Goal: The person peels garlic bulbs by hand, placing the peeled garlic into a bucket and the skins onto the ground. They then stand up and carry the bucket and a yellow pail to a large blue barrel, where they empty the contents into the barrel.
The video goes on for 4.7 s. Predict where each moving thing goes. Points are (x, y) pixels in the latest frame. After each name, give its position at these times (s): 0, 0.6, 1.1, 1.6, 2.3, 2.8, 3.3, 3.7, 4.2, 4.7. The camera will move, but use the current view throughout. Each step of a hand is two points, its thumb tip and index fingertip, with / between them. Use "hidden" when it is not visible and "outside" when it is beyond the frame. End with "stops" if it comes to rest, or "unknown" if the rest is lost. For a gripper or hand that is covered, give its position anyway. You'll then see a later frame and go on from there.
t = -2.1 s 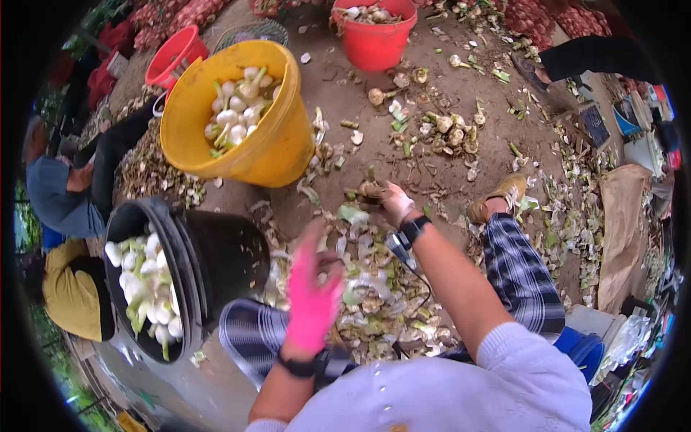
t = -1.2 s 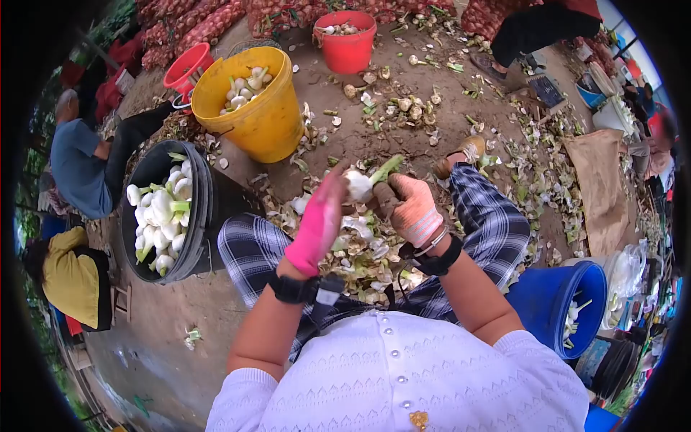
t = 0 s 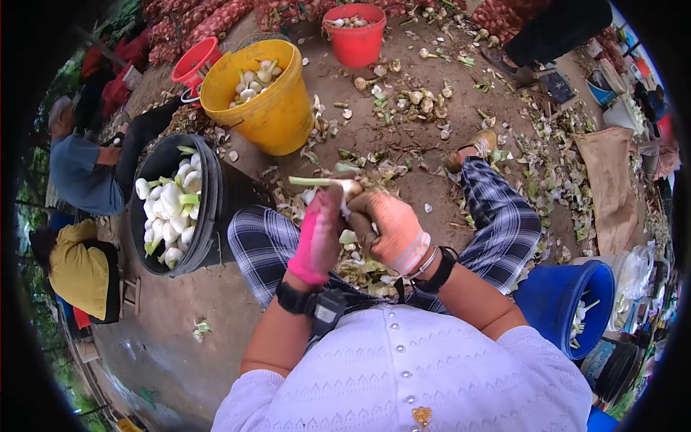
garlic bulb with green stalk: (345, 191) (336, 169) (330, 163) (245, 70) hidden hidden hidden hidden hidden hidden
garlic bulb with green stalk: (416, 97) (416, 97) (416, 97) (416, 97) (391, 110) (361, 134) (350, 171) (346, 183) (324, 192) (173, 164)
left hand: (333, 189)/(348, 177) (319, 155)/(322, 146) (311, 154)/(323, 147) (225, 69)/(250, 61) (359, 132)/(353, 121) (371, 152)/(348, 113) (371, 181)/(343, 143) (352, 184)/(346, 161) (306, 174)/(321, 156) (160, 156)/(165, 149)
right hand: (360, 208)/(360, 198) (348, 176)/(351, 169) (344, 172)/(345, 162) (377, 202)/(373, 190) (395, 101)/(400, 97) (365, 123)/(363, 118) (387, 165)/(380, 158) (363, 191)/(360, 164) (359, 166)/(358, 165) (364, 198)/(368, 180)

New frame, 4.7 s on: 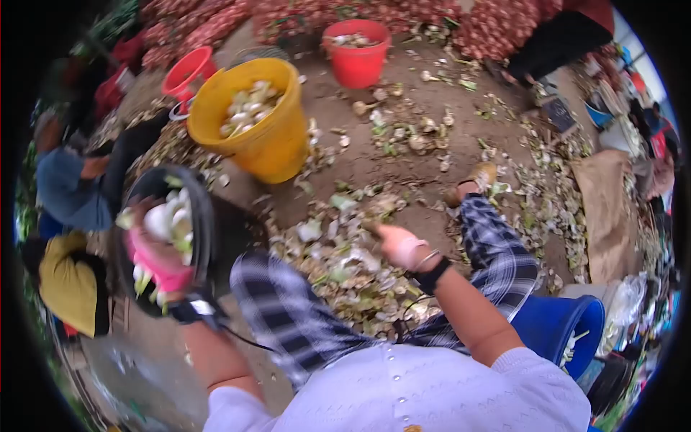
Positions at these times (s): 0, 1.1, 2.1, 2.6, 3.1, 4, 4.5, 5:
garlic bulb with green stalk: (417, 141) (364, 206) (339, 253) (356, 254) hidden hidden hidden hidden
garlic bulb with green stalk: hidden hidden hidden hidden hidden (356, 214) (362, 233) (340, 274)
left hand: (145, 210)/(150, 199) (371, 221)/(344, 174) (328, 256)/(338, 233) (343, 244)/(363, 232) (137, 202)/(129, 199) (367, 224)/(345, 187) (346, 263)/(342, 229) (323, 262)/(325, 235)
right hand: (365, 247)/(369, 225) (369, 190)/(366, 170) (377, 253)/(371, 235) (412, 213)/(414, 222) (407, 168)/(413, 162) (367, 196)/(362, 180) (388, 233)/(383, 219) (352, 284)/(353, 254)

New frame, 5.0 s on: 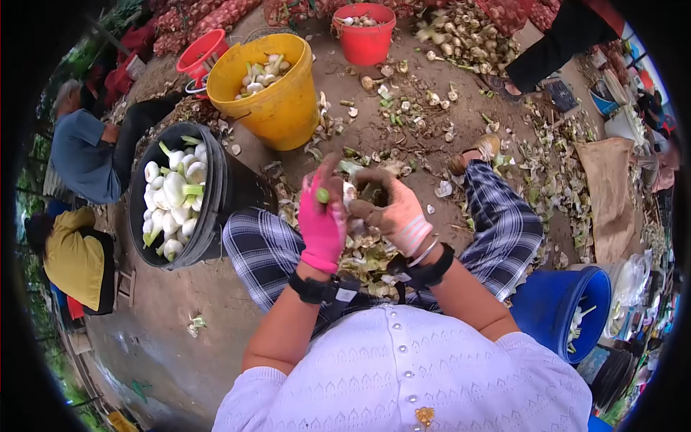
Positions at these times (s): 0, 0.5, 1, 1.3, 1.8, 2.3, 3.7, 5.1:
garlic bulb with green stalk: (345, 197) (332, 202) (331, 206) (339, 216) (336, 223) (265, 202) hidden hidden
garlic bulb with thin stalk: hidden hidden hidden hidden hidden hidden (323, 200) (300, 237)
left hand: (330, 182)/(332, 160) (323, 193)/(320, 162) (306, 188)/(313, 163) (322, 200)/(322, 172) (317, 206)/(326, 194) (242, 197)/(245, 166) (346, 210)/(309, 180) (286, 227)/(316, 241)
right hand: (356, 205)/(358, 181) (359, 191)/(352, 191) (371, 186)/(368, 185) (351, 220)/(348, 202) (362, 207)/(361, 200) (358, 191)/(347, 183) (338, 186)/(329, 172) (328, 230)/(330, 207)

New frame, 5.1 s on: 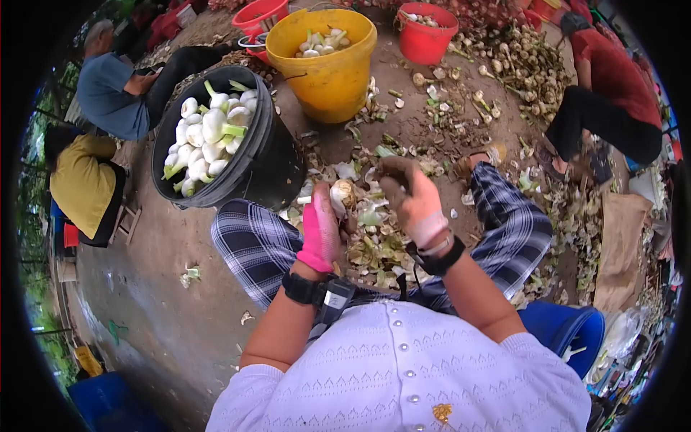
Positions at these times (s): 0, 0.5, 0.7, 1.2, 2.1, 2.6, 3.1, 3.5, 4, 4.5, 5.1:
garlic bulb with thin stalk: (340, 195) (346, 196) (337, 202) (320, 200) (323, 39) hidden hidden hidden hidden hidden hidden
garlic bulb with green stalk: (419, 79) (419, 79) (419, 79) (419, 79) (419, 79) (417, 80) (382, 107) (374, 140) (366, 185) (377, 208) (414, 205)
left hand: (328, 182)/(354, 204) (330, 183)/(338, 174) (314, 182)/(331, 161) (295, 188)/(300, 162) (310, 27)/(314, 19) (336, 45)/(333, 38) (396, 122)/(379, 92) (391, 153)/(363, 117) (382, 192)/(364, 166) (367, 193)/(369, 161) (397, 197)/(406, 191)
right hand: (372, 195)/(378, 174) (363, 206)/(368, 171) (377, 176)/(381, 158) (345, 197)/(347, 189) (393, 102)/(389, 103) (423, 86)/(425, 82) (398, 100)/(391, 91) (386, 126)/(381, 110) (388, 177)/(384, 166) (391, 213)/(388, 175) (439, 207)/(435, 198)

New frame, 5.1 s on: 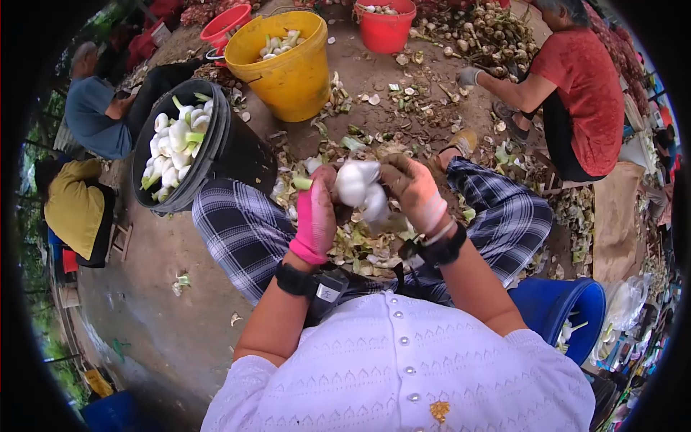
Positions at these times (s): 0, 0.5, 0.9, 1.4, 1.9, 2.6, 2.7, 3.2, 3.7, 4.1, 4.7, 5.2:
garlic bulb with green stalk: (352, 181) (303, 182) (262, 161) hidden hidden hidden hidden hidden hidden hidden hidden hidden
garlic bulb with green stalk: hidden hidden hidden hidden (302, 118) (340, 141) (323, 156) (341, 182) (342, 191) (361, 179) (300, 39) hidden
left hand: (330, 175)/(344, 169) (290, 171)/(305, 162) (234, 154)/(245, 139) (283, 110)/(278, 96) (310, 132)/(296, 105) (337, 155)/(325, 139) (337, 165)/(321, 137) (334, 169)/(343, 156) (332, 179)/(336, 166) (359, 158)/(360, 144) (295, 25)/(310, 27) (376, 110)/(371, 96)
right hand: (374, 179)/(372, 172) (329, 178)/(329, 168) (304, 194)/(298, 176) (339, 98)/(345, 89) (314, 103)/(314, 96) (365, 149)/(360, 132) (355, 165)/(347, 147) (363, 173)/(363, 159) (356, 196)/(358, 172) (370, 184)/(368, 156) (443, 128)/(445, 125) (421, 108)/(423, 110)

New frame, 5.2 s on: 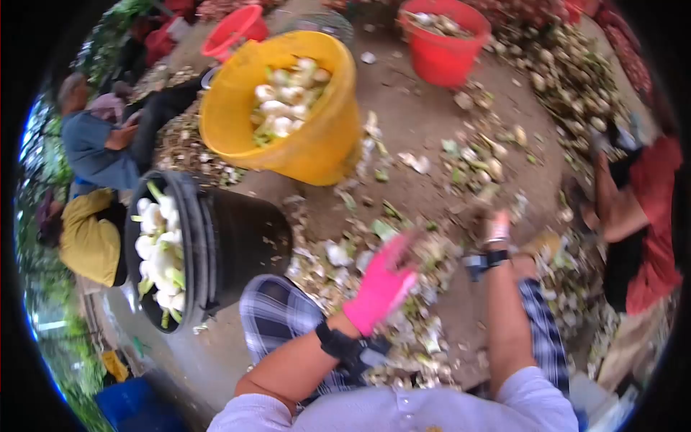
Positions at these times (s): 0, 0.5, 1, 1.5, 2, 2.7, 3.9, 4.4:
garlic bulb with green stalk: (488, 201) (437, 353) (419, 417) (396, 411) (375, 421) (390, 389) hidden hidden
garlic bulb with thick green stalk: hidden hidden hidden hidden hidden hidden (425, 274) (421, 409)
left hand: (417, 270)/(414, 232) (434, 357)/(432, 326) (415, 409)/(417, 402) outside/(407, 385) (387, 428)/(390, 396) (376, 389)/(391, 365) (430, 295)/(423, 243) (400, 426)/(432, 400)
right hand: (482, 200)/(483, 197) (444, 362)/(452, 330) (435, 428)/(438, 411) (412, 415)/(420, 403) (386, 429)/(397, 410) (399, 407)/(419, 379) (446, 276)/(456, 242) (450, 399)/(450, 381)

